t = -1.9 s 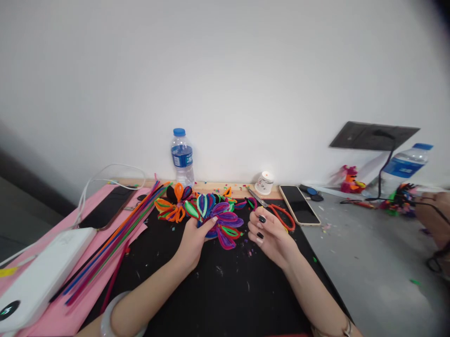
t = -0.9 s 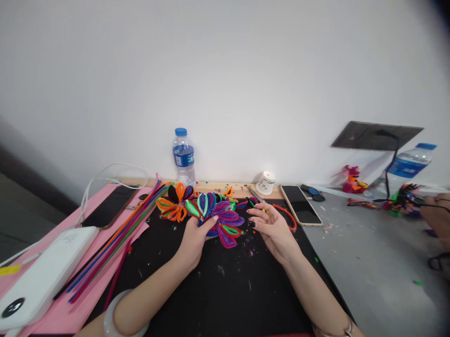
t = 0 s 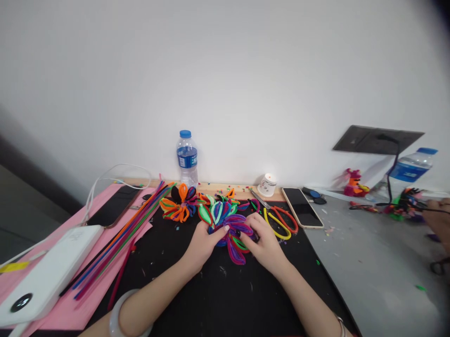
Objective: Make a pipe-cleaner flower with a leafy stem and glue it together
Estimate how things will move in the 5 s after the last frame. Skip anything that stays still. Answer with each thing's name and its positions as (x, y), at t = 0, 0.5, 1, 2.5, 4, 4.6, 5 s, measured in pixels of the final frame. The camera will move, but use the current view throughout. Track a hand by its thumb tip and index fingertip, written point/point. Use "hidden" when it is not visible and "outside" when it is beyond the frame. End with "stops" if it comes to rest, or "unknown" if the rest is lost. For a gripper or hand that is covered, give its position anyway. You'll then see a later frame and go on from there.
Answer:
purple, blue and green pipe-cleaner flower: (227, 228) (232, 231) (231, 233) (221, 219) (228, 230) (228, 224) (228, 224)
left hand: (228, 225)/(230, 217) (235, 231)/(236, 223) (235, 232)/(235, 223) (220, 216)/(218, 206) (229, 225)/(229, 217) (230, 235)/(236, 222) (236, 251)/(246, 247)
right hand: (244, 233)/(243, 235) (246, 232)/(241, 236) (245, 235)/(241, 241) (275, 209)/(278, 231) (284, 234)/(283, 247) (267, 235)/(270, 247) (251, 235)/(254, 251)

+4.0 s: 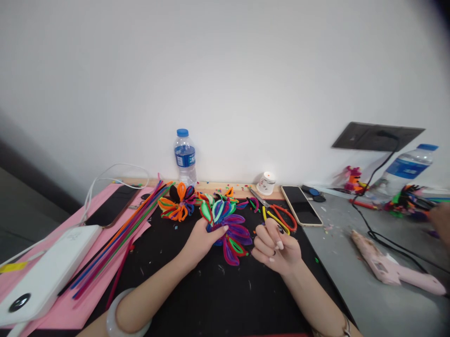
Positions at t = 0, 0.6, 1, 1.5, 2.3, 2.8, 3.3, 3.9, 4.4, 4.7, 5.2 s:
left hand: (227, 224)/(227, 216) (228, 235)/(234, 221) (234, 250)/(244, 246) (234, 249)/(241, 246) (230, 244)/(236, 241) (231, 245)/(237, 245) (229, 244)/(237, 237) (229, 243)/(237, 236) (232, 243)/(236, 239) (231, 242)/(235, 241) (230, 241)/(237, 236)
right hand: (281, 233)/(281, 245) (265, 233)/(268, 246) (249, 234)/(252, 250) (243, 234)/(247, 247) (250, 232)/(257, 245) (257, 219)/(262, 237) (251, 234)/(250, 239) (246, 234)/(245, 239) (243, 233)/(243, 239) (243, 236)/(244, 239) (248, 230)/(250, 237)

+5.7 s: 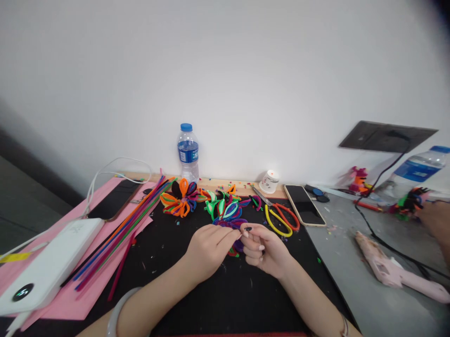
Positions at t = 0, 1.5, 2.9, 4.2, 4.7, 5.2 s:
left hand: (233, 240)/(239, 236) (235, 242)/(237, 241) (234, 240)/(232, 244) (263, 218)/(260, 240) (266, 228)/(250, 239) (252, 222)/(249, 230)
right hand: (248, 231)/(249, 237) (244, 232)/(246, 237) (261, 227)/(264, 239) (262, 228)/(266, 242) (262, 225)/(267, 238) (260, 222)/(264, 233)

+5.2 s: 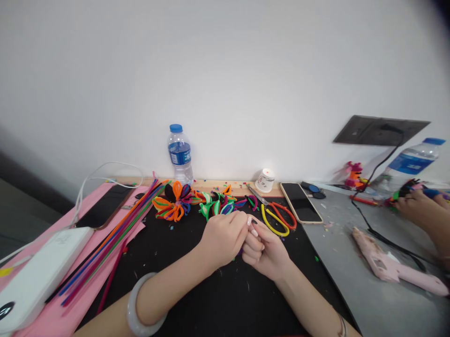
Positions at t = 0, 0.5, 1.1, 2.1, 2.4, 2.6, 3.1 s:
purple, blue and green pipe-cleaner flower: (224, 210) (224, 210) (224, 229) (219, 204) (221, 206) stops
left hand: (246, 224)/(243, 232) (221, 203)/(222, 208) (211, 218)/(206, 223) (213, 216)/(211, 212) (216, 218)/(216, 212) (217, 220)/(217, 212) (220, 223)/(219, 209)
right hand: (253, 224)/(258, 235) (260, 219)/(265, 233) (240, 227)/(243, 232) (267, 209)/(270, 200) (330, 229)/(323, 212) (376, 246)/(364, 230) (394, 273)/(379, 256)

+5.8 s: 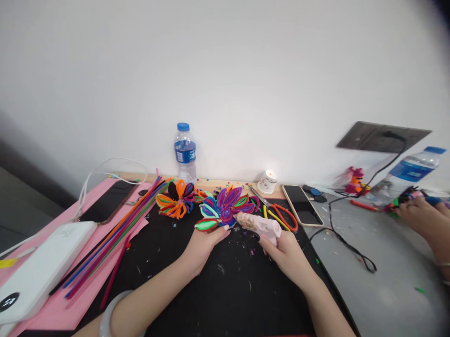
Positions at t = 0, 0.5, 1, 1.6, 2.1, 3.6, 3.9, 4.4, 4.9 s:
purple, blue and green pipe-cleaner flower: (224, 209) (224, 208) (223, 209) (219, 207) (209, 200) (214, 204) (213, 204) (215, 206) (216, 208)
pink hot glue gun: hidden (262, 230) (314, 229) (356, 229) (360, 240) stops
magenta and blue pipe-cleaner petal piece: hidden hidden hidden hidden (243, 204) (243, 208) (237, 213) (231, 216) (232, 218)
left hand: (228, 226)/(226, 212) (228, 226)/(227, 213) (226, 226)/(225, 216) (224, 222)/(222, 211) (216, 213)/(212, 200) (221, 216)/(219, 205) (219, 217)/(217, 204) (218, 219)/(217, 207) (219, 221)/(218, 211)

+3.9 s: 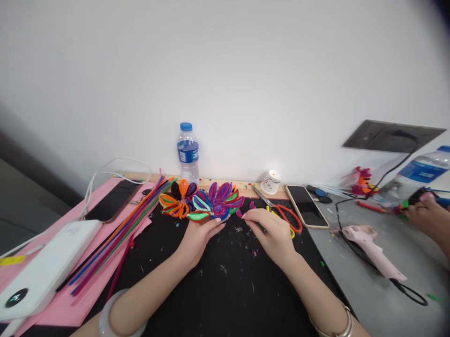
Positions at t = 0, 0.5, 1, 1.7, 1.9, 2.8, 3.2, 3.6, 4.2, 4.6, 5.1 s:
purple, blue and green pipe-cleaner flower: (215, 204) (217, 207) (219, 208) (220, 209) (219, 208) (212, 203) (214, 204) (217, 205) (220, 208) (222, 210) (223, 211)
magenta and blue pipe-cleaner petal piece: (240, 213) (234, 217) (234, 219) (234, 219) (234, 218) (230, 215) (233, 217) (236, 217) hidden hidden hidden
magenta, black and green pipe-cleaner petal piece: (252, 205) (252, 205) (252, 205) (252, 205) (252, 205) (255, 207) (261, 207) (261, 209) (238, 224) stops
left hand: (221, 217)/(219, 205) (221, 219)/(219, 208) (221, 221)/(220, 211) (223, 223)/(222, 212) (223, 222)/(222, 211) (214, 216)/(211, 204) (218, 218)/(215, 206) (222, 219)/(218, 206) (226, 222)/(225, 208) stops
right hand: (250, 221)/(243, 220) (245, 226)/(235, 224) (243, 228)/(232, 230) (243, 230)/(233, 232) (242, 230)/(231, 229) (261, 209)/(252, 201) (263, 208)/(264, 204) (263, 209)/(262, 208) (244, 233)/(235, 229) (240, 235)/(232, 233) (239, 233)/(232, 233)

